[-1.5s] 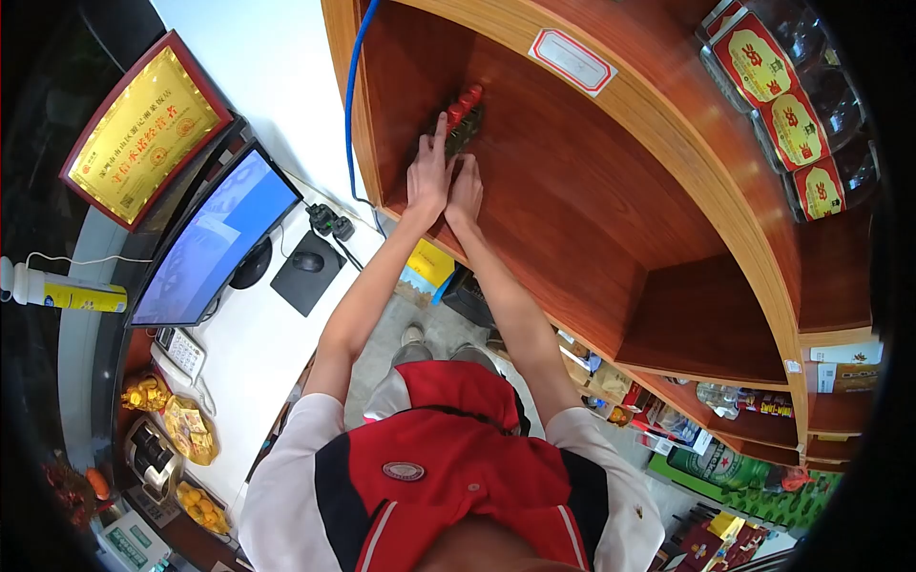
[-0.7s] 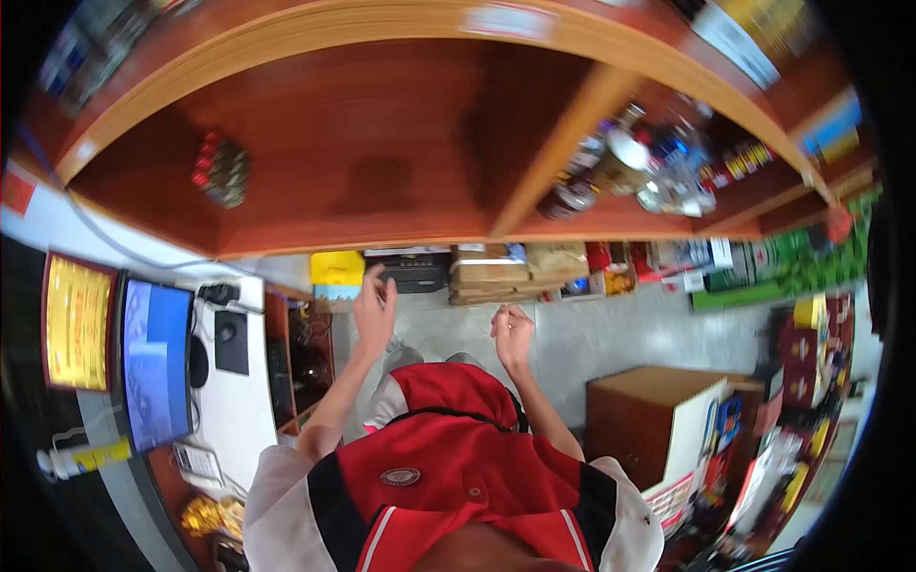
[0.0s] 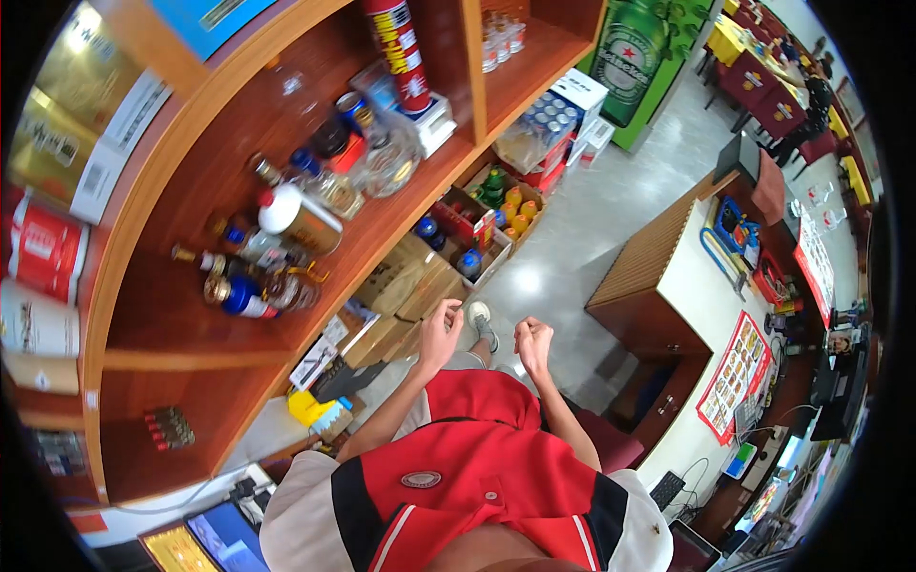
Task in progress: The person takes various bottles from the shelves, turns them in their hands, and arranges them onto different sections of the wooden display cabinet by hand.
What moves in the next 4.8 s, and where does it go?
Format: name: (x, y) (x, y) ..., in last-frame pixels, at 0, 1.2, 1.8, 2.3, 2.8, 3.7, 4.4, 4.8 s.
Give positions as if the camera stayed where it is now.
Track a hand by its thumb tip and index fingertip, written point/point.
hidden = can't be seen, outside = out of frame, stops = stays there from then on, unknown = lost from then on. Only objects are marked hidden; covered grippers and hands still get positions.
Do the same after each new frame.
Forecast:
small clear red-capped liquor bottle: hidden (445, 86) (503, 72) (555, 106) (486, 271) (283, 470) (190, 462) (182, 452)
left hand: (462, 312)/(458, 304) (522, 179)/(518, 176) (522, 72)/(485, 62) (538, 99)/(532, 98) (466, 282)/(453, 265) (277, 463)/(269, 477) (184, 457)/(178, 469) (179, 454)/(172, 460)
right hand: (523, 325)/(515, 337) (456, 96)/(455, 78) (511, 85)/(514, 75) (580, 133)/(579, 102) (531, 294)/(511, 260) (305, 465)/(289, 456) (203, 456)/(196, 451) (192, 448)/(190, 444)

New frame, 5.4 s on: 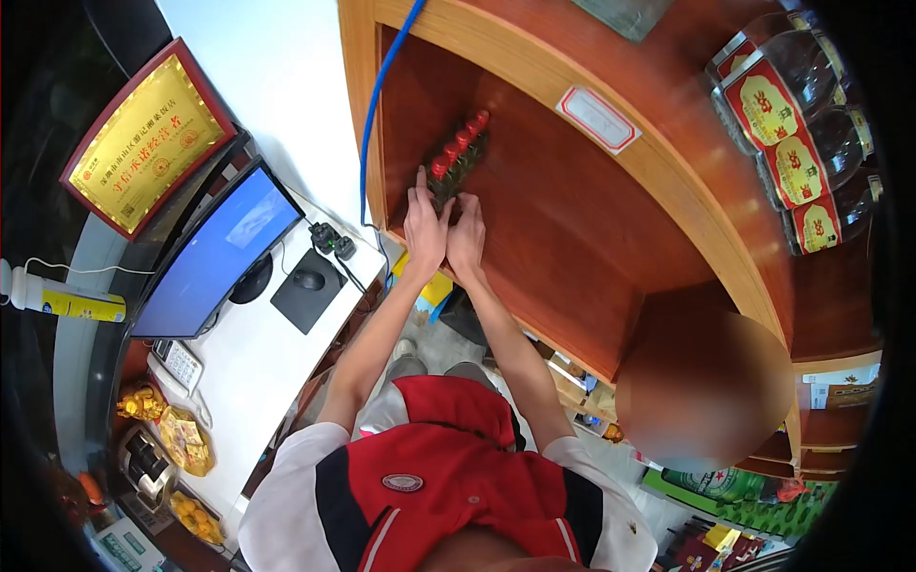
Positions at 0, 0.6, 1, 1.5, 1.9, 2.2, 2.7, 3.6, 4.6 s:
small clear red-capped liquor bottle: (737, 412) (737, 412) (737, 412) (737, 412) (737, 412) (737, 412) (735, 414) (717, 474) (596, 483)
left hand: (448, 200)/(421, 170) (572, 412)/(571, 405) (622, 500)/(618, 496) (658, 499)/(652, 498) (690, 483)/(686, 484) (698, 476)/(695, 476) (724, 457)/(723, 454) (714, 466)/(715, 463) (600, 484)/(579, 471)
right hand: (454, 206)/(460, 199) (582, 431)/(562, 446) (598, 509)/(589, 509) (633, 517)/(627, 517) (705, 477)/(699, 478) (732, 431)/(739, 428) (730, 419)/(737, 416) (708, 490)/(720, 485) (596, 494)/(607, 482)

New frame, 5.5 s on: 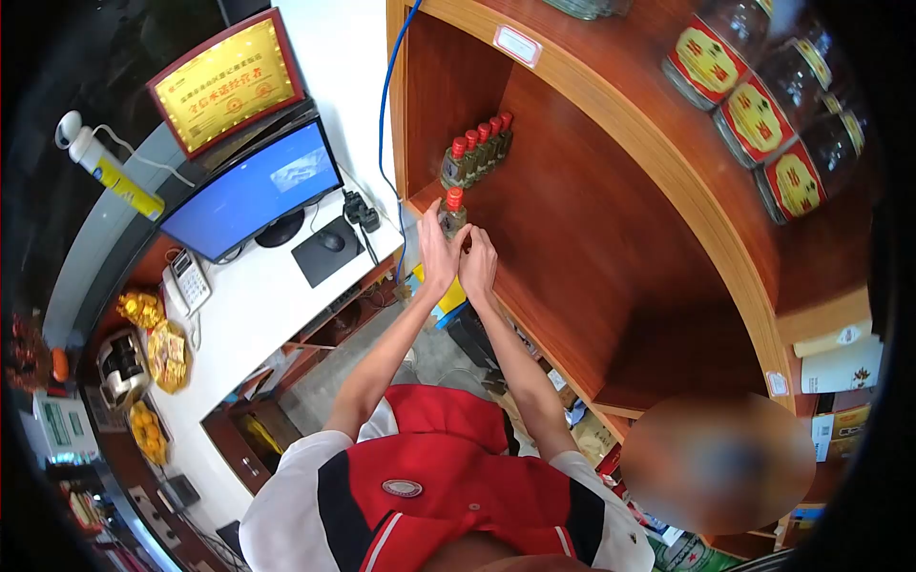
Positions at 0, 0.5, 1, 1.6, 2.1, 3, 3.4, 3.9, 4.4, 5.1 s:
small clear red-capped liquor bottle: (452, 217) (444, 176) stops
small clear red-capped liquor bottle: (726, 478) (726, 478) (726, 478) (726, 478) (726, 478) (726, 478) (726, 478) (720, 481) (711, 533) (639, 564)
left hand: (466, 227)/(439, 201) (448, 188)/(428, 164) (447, 188)/(431, 168) (456, 250)/(437, 226) (554, 500)/(554, 495) (628, 533)/(620, 532) (646, 524)/(639, 524) (659, 539)/(654, 539) (710, 532)/(714, 516) (637, 560)/(639, 549)
right hand: (462, 242)/(467, 235) (447, 198)/(455, 190) (445, 194)/(458, 187) (486, 322)/(496, 328) (556, 514)/(534, 515) (655, 551)/(649, 552) (710, 497)/(719, 493) (713, 482)/(722, 479) (699, 538)/(710, 537) outside/(638, 570)

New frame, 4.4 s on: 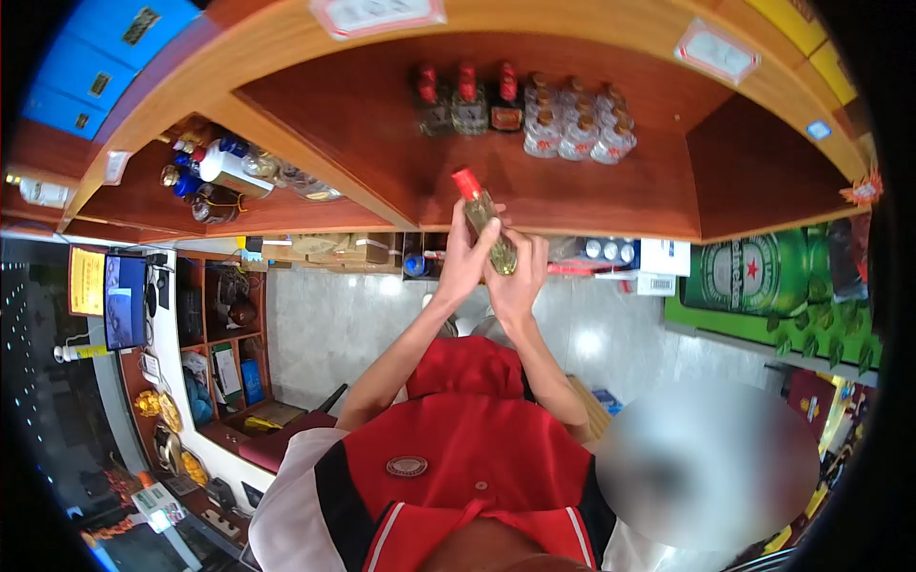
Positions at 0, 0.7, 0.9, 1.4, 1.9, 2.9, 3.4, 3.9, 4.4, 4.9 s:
small clear red-capped liquor bottle: (487, 225) (315, 352) (251, 365) (178, 324) (144, 244) (137, 188) stops
left hand: (493, 221)/(478, 189) (310, 344)/(328, 326) (253, 356)/(258, 346) (182, 318)/(175, 319) (148, 238)/(140, 243) (138, 197)/(131, 192) (139, 195)/(135, 189) (147, 239)/(152, 235) (222, 321)/(239, 326) (327, 340)/(343, 348)
right hand: (485, 250)/(504, 232) (342, 383)/(336, 363) (280, 387)/(269, 366) (196, 331)/(188, 319) (156, 251)/(153, 239) (148, 188)/(150, 182) (153, 188)/(156, 182) (153, 246)/(158, 251) (248, 339)/(241, 342) (343, 372)/(330, 369)

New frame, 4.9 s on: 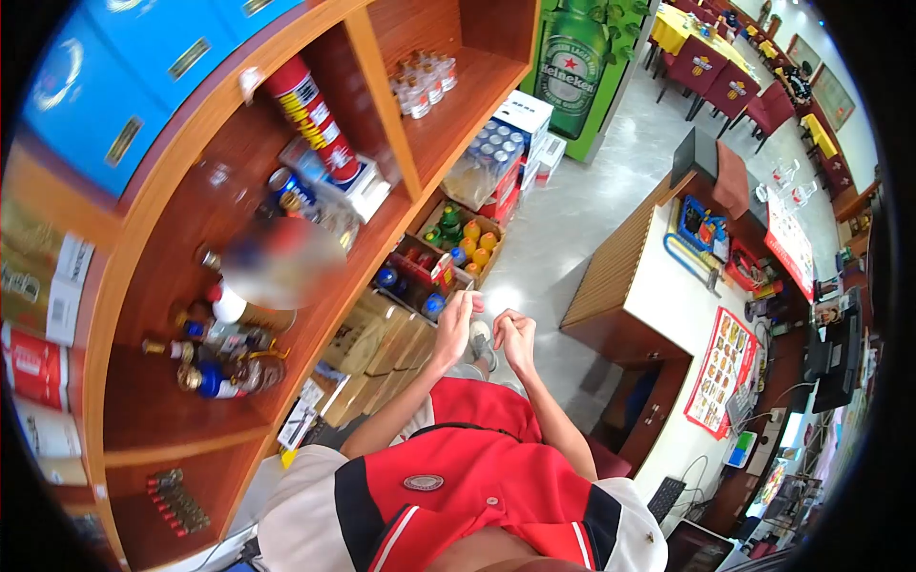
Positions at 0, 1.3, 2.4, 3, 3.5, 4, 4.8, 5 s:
small clear red-capped liquor bottle: hidden (372, 107) (481, 128) (418, 378) (323, 509) (232, 509) (175, 488) (172, 487)
left hand: (466, 294)/(480, 296) (377, 95)/(360, 101) (460, 124)/(444, 123) (401, 417)/(373, 402) (320, 519)/(304, 518) (227, 509)/(219, 518) (177, 492)/(166, 498) (178, 495)/(166, 500)
right hand: (502, 321)/(494, 333) (442, 125)/(442, 129) (502, 136)/(502, 116) (447, 360)/(432, 360) (344, 492)/(322, 493) (246, 511)/(232, 499) (186, 487)/(181, 485) (183, 485)/(175, 481)

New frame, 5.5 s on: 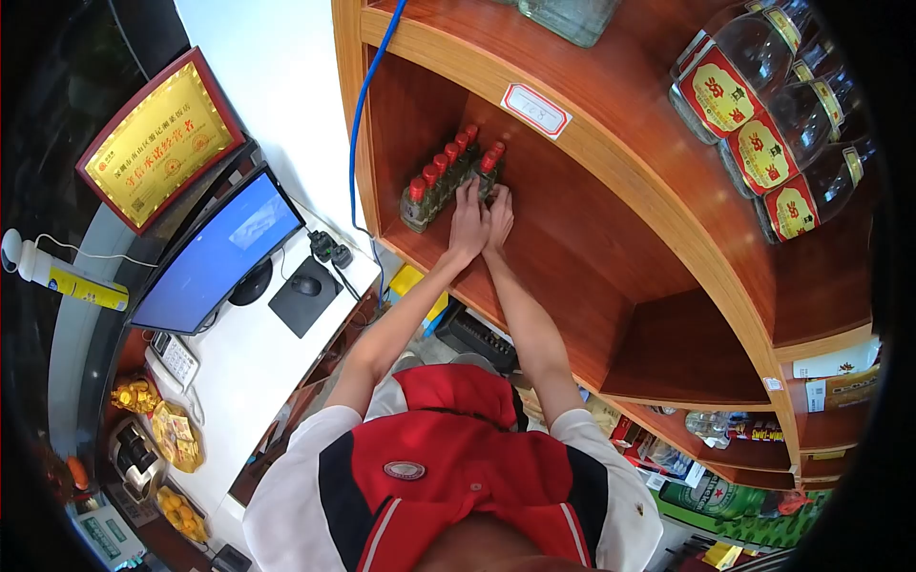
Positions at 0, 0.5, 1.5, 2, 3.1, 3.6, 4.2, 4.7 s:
small clear red-capped liquor bottle: hidden hidden hidden hidden (754, 434) (753, 461) (732, 493) (662, 530)
left hand: (484, 207)/(475, 175) (501, 275)/(501, 258) (656, 513)/(657, 512) (704, 497)/(708, 493) (745, 421)/(754, 415) (745, 450)/(753, 434) (719, 494)/(727, 470) (655, 525)/(645, 507)
right hand: (480, 198)/(494, 185) (507, 286)/(512, 295) (645, 521)/(638, 521) (687, 506)/(684, 505) (726, 464)/(717, 472) (737, 457)/(727, 451) (714, 493)/(718, 480) (655, 513)/(650, 501)

